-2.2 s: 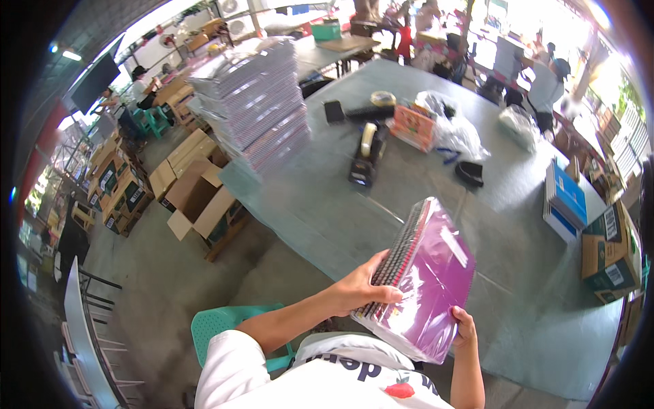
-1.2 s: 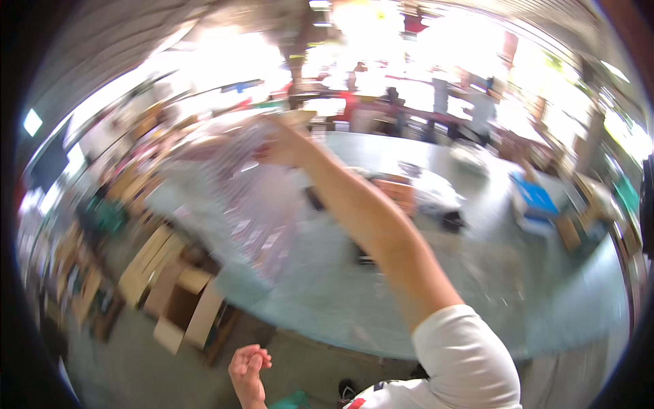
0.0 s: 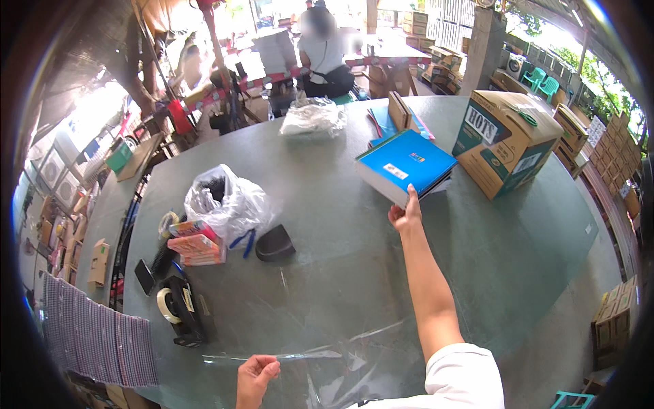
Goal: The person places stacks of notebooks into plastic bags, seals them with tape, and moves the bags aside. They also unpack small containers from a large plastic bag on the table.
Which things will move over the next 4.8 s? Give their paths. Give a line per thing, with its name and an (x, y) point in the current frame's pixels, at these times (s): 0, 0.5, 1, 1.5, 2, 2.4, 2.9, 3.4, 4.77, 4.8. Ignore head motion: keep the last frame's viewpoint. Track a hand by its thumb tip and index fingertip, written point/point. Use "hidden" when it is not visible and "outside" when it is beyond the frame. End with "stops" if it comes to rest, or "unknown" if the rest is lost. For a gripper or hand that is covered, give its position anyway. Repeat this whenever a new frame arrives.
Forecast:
stack of blue spiral notebooks: (407, 167) (402, 198) (320, 347) (299, 373) (312, 356) (312, 343) (311, 339) (304, 350) stops
left hand: (273, 367)/(272, 363) (278, 347)/(286, 343) (273, 380)/(267, 338) (262, 408)/(233, 359) (292, 387)/(282, 367) (290, 392)/(279, 360) (283, 384)/(275, 362) (416, 397)/(405, 390) (278, 324)/(255, 306) (277, 322)/(257, 305)
right hand: (409, 186)/(398, 198) (433, 205)/(421, 200) (362, 393)/(365, 352) (333, 394)/(362, 341) (330, 387)/(333, 364) (332, 372)/(350, 358) (364, 352)/(375, 354) (426, 378)/(432, 367) (315, 361)/(317, 359) (318, 360)/(320, 358)

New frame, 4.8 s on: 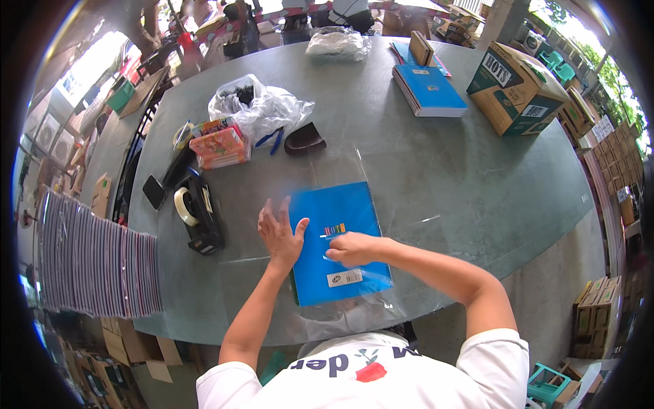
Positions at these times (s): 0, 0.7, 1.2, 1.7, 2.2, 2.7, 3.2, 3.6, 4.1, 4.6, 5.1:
clear plastic wrapping sheet: (339, 243) (328, 234) (332, 233) (295, 243) (290, 255) (316, 247) (322, 244) (328, 242) stops
left hand: (301, 218)/(282, 199) (314, 179)/(312, 168) (363, 164)/(356, 163) (240, 194)/(238, 196) (230, 241)/(224, 233) (338, 260)/(328, 263) (344, 268)/(337, 268) (344, 272)/(336, 273) (362, 355)/(357, 354) unknown
right hand: (342, 259)/(342, 259) (345, 268)/(339, 253) (331, 266)/(327, 238) (333, 257)/(331, 229) (329, 255)/(326, 228) (341, 269)/(319, 224) (303, 184)/(292, 143) (321, 118)/(318, 114) (354, 255)/(344, 244) (355, 255)/(344, 245) (361, 255)/(353, 245)

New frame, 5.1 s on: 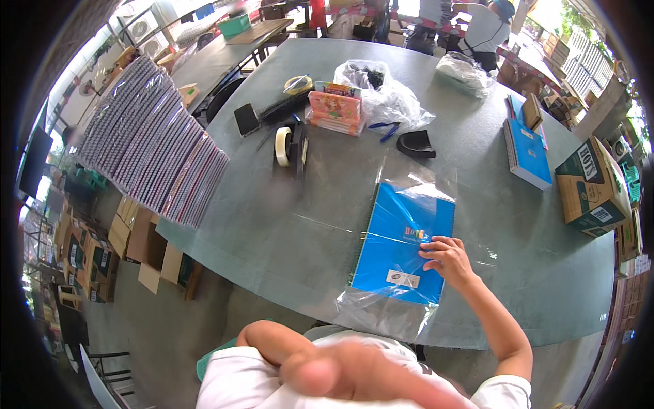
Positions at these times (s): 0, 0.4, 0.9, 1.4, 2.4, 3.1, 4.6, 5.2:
stack of blue spiral notebooks: (404, 242) (404, 242) (404, 242) (404, 242) (404, 242) (404, 242) (448, 265) (458, 266)
clear plastic wrapping sheet: (404, 242) (410, 242) (409, 243) (404, 243) (402, 245) (400, 246) (452, 257) (447, 248)
left hand: outside (308, 169)/(305, 170) (284, 189)/(285, 198) (256, 177)/(257, 180) (359, 195)/(354, 205) (411, 250)/(398, 250) (404, 287)/(434, 251) (434, 266)/(447, 259)
right hand: (423, 269)/(421, 256) (420, 262)/(424, 255) (419, 266)/(437, 217) (410, 265)/(431, 216) (406, 266)/(427, 218) (405, 270)/(426, 215) (469, 283)/(493, 261) (446, 290)/(440, 271)

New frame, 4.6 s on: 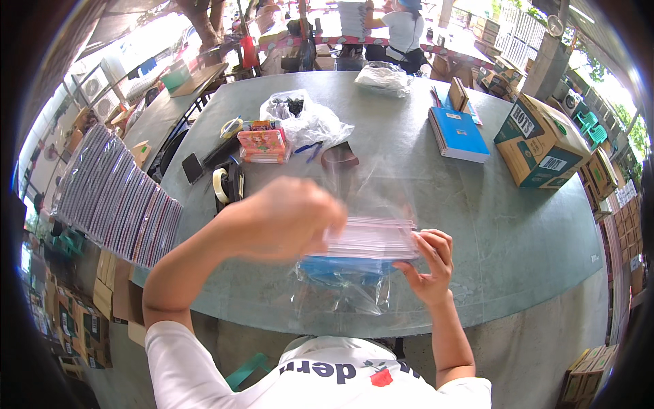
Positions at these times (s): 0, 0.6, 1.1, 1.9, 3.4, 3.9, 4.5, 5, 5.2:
stack of blue spiral notebooks: (358, 248) (366, 247) (348, 245) (351, 237) (338, 250) (341, 249) (345, 247) (351, 256) (366, 237)
clear plastic wrapping sheet: (358, 240) (356, 235) (348, 235) (351, 228) (339, 254) (339, 253) (346, 249) (343, 264) (356, 239)
left hand: (310, 271)/(333, 237) (346, 253)/(356, 244) (352, 278)/(339, 236) (324, 222)/(305, 184) (219, 203)/(207, 195) (228, 225)/(229, 227) (355, 252)/(349, 262) (418, 259)/(424, 246) (352, 276)/(354, 259)
right hand: (394, 263)/(409, 236) (372, 274)/(353, 256) (374, 288)/(368, 262) (379, 245)/(378, 209) (367, 268)/(342, 222) (376, 269)/(346, 220) (368, 253)/(339, 208) (316, 265)/(289, 209) (437, 266)/(413, 214)

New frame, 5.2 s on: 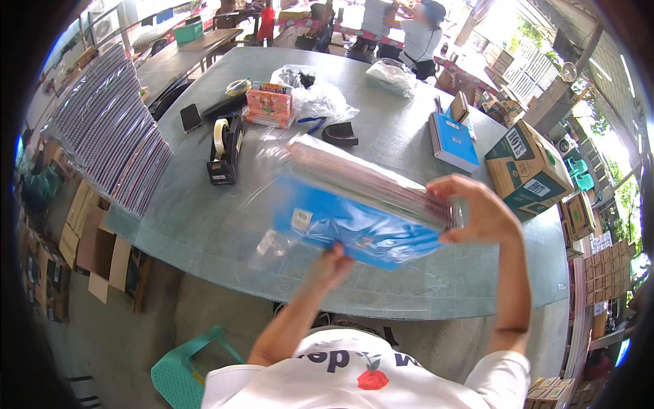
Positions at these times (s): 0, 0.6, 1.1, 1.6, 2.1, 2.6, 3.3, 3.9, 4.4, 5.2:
stack of blue spiral notebooks: (363, 204) (324, 206) (324, 202) (324, 206) (319, 200) (324, 193) (326, 198) (321, 198) (309, 191) (326, 200)
clear plastic wrapping sheet: (353, 204) (325, 194) (327, 190) (324, 206) (321, 190) (327, 181) (327, 190) (321, 196) (313, 192) (326, 198)
left hand: (337, 246)/(341, 230) (183, 106)/(234, 130) (264, 254)/(268, 244) (276, 235)/(291, 205) (268, 214)/(272, 192) (284, 185)/(282, 170) (289, 190)/(315, 168) (283, 217)/(296, 210) (218, 151)/(217, 158) (318, 222)/(304, 215)
right hand: (430, 240)/(416, 187) (424, 191)/(417, 182) (371, 241)/(383, 205) (360, 243)/(362, 220) (362, 229)/(356, 215) (379, 196)/(386, 185) (360, 192)/(352, 180) (332, 218)/(326, 188) (347, 221)/(328, 186) (339, 212)/(323, 178)

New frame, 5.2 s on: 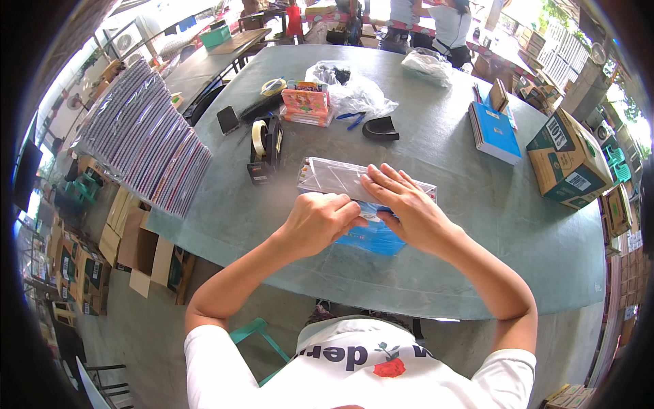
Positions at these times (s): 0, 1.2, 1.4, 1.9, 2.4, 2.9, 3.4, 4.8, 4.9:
stack of blue spiral notebooks: (368, 202) (192, 122) (198, 113) (474, 186) (521, 226) (383, 216) (381, 217) stops
clear plastic wrapping sheet: (368, 200) (202, 118) (212, 108) (475, 186) (521, 226) (386, 205) stops
second clear plastic sheet: hidden (193, 187) (185, 183) (331, 175) (376, 144) stops
left hand: (361, 225)/(346, 218) (123, 247)/(141, 209) (139, 234)/(135, 202) (346, 156)/(345, 138) (457, 175)/(475, 173) (359, 210)/(348, 160) (357, 185)/(361, 170) (392, 64)/(392, 57) (358, 104)/(357, 85)
right hand: (381, 213)/(364, 180) (287, 113)/(266, 112) (270, 100)/(259, 92) (429, 225)/(377, 203) (498, 247)/(469, 232) (411, 233)/(419, 179) (407, 197)/(410, 172) (414, 190)/(414, 188) (418, 188)/(417, 187)

